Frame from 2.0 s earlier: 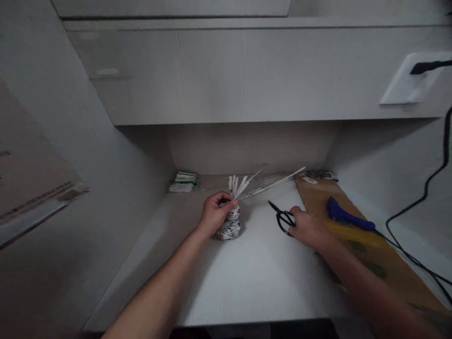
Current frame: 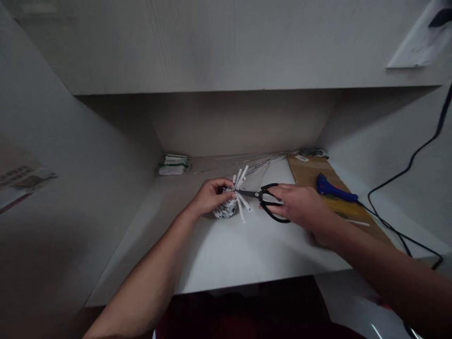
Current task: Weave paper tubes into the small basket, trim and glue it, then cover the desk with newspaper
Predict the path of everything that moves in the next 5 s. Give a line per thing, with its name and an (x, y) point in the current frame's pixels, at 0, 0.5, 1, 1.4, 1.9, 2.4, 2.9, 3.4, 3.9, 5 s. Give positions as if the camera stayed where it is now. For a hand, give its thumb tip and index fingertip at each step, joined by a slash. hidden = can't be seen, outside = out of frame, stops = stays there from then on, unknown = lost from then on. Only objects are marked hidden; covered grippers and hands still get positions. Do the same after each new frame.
black scissors: (267, 200) (267, 198) (268, 198) (268, 199) (269, 194) (269, 195) (269, 197) (268, 198) (268, 197) (278, 200)
right hand: (266, 204)/(268, 194) (268, 203)/(272, 198) (268, 202)/(274, 201) (264, 207)/(271, 197) (269, 197)/(274, 193) (270, 200)/(275, 195) (271, 202)/(281, 199) (270, 202)/(282, 199) (276, 199)/(287, 195) (275, 205)/(283, 201)

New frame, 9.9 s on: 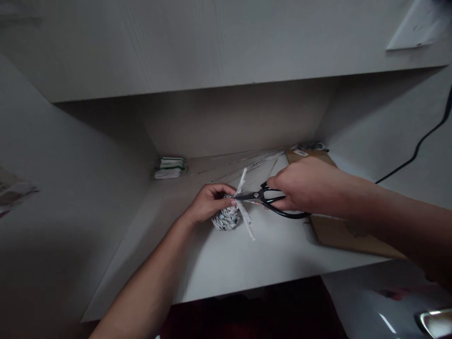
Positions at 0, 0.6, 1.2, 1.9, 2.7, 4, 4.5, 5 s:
black scissors: (268, 198) (269, 199) (275, 202) (273, 202) (267, 202) (267, 233) (268, 232) (259, 219)
left hand: (239, 203)/(236, 197) (239, 201)/(237, 196) (237, 200)/(235, 194) (238, 201)/(236, 195) (236, 199)/(234, 194) (229, 192)/(225, 189) (230, 193)/(226, 191) (227, 188)/(225, 186)
right hand: (274, 195)/(286, 194) (275, 199)/(284, 196) (280, 203)/(290, 201) (276, 203)/(288, 202) (268, 203)/(275, 200) (260, 237)/(275, 240) (255, 233)/(268, 240) (257, 221)/(267, 222)

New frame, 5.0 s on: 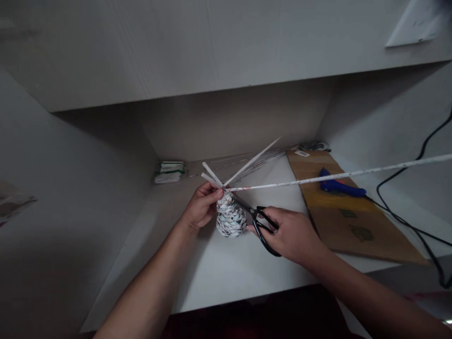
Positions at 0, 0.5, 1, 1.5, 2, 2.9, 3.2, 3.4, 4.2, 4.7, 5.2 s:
small woven paper basket: (230, 217) (232, 213) (230, 206) (230, 207) (238, 207) (217, 199) (217, 207) (217, 209) (230, 220) stops
black scissors: (259, 223) (256, 222) (266, 224) (280, 235) (280, 234) (271, 225) (259, 214) (252, 204) hidden hidden hidden
left hand: (225, 192)/(223, 190) (227, 190)/(222, 190) (228, 189)/(223, 190) (233, 195)/(234, 193) (235, 202)/(244, 198) (219, 184)/(217, 182) (216, 182)/(210, 181) (216, 182)/(210, 181) (235, 192)/(231, 193) (230, 186)/(227, 188) (230, 186)/(228, 183)
right hand: (257, 225)/(268, 226) (251, 224)/(264, 230) (249, 222)/(260, 231) (265, 224)/(268, 252) (263, 214)/(264, 251) (262, 228)/(282, 232) (261, 218)/(264, 217) (255, 207)/(251, 205) (231, 190)/(236, 187) (233, 188)/(236, 190) (235, 184)/(240, 188)

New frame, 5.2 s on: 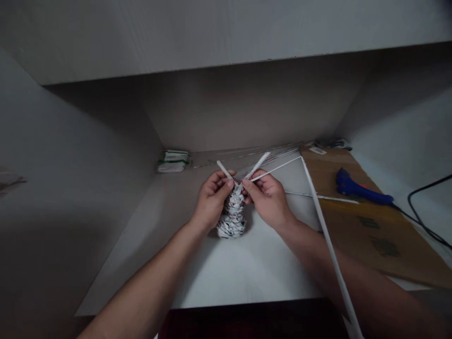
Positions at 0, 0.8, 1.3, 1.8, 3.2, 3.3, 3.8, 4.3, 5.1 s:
small woven paper basket: (232, 216) (229, 223) (225, 223) (223, 219) (230, 238) (230, 238) (229, 227) (230, 227) (235, 226)
left hand: (236, 181)/(233, 177) (243, 187)/(237, 185) (239, 187)/(232, 190) (233, 184)/(228, 186) (255, 208)/(250, 207) (258, 210)/(251, 209) (242, 190)/(233, 191) (240, 186)/(233, 187) (238, 183)/(231, 185)
right hand: (241, 179)/(247, 184) (240, 185)/(241, 185) (240, 179)/(245, 184) (239, 186)/(238, 186) (269, 160)/(256, 175) (269, 159)/(255, 174) (246, 176)/(244, 184) (239, 186)/(238, 185) (238, 186)/(242, 188)

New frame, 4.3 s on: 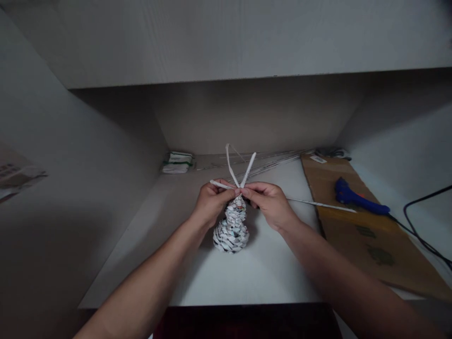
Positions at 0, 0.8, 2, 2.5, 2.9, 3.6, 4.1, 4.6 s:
small woven paper basket: (232, 229) (236, 228) (251, 233) (248, 238) (243, 237) (246, 242) (241, 233) (242, 229)
right hand: (242, 190)/(241, 189) (241, 190)/(244, 192) (242, 189)/(248, 193) (238, 195)/(245, 196) (237, 200)/(242, 198) (236, 200)/(244, 202) (241, 191)/(247, 196) (242, 189)/(246, 194)

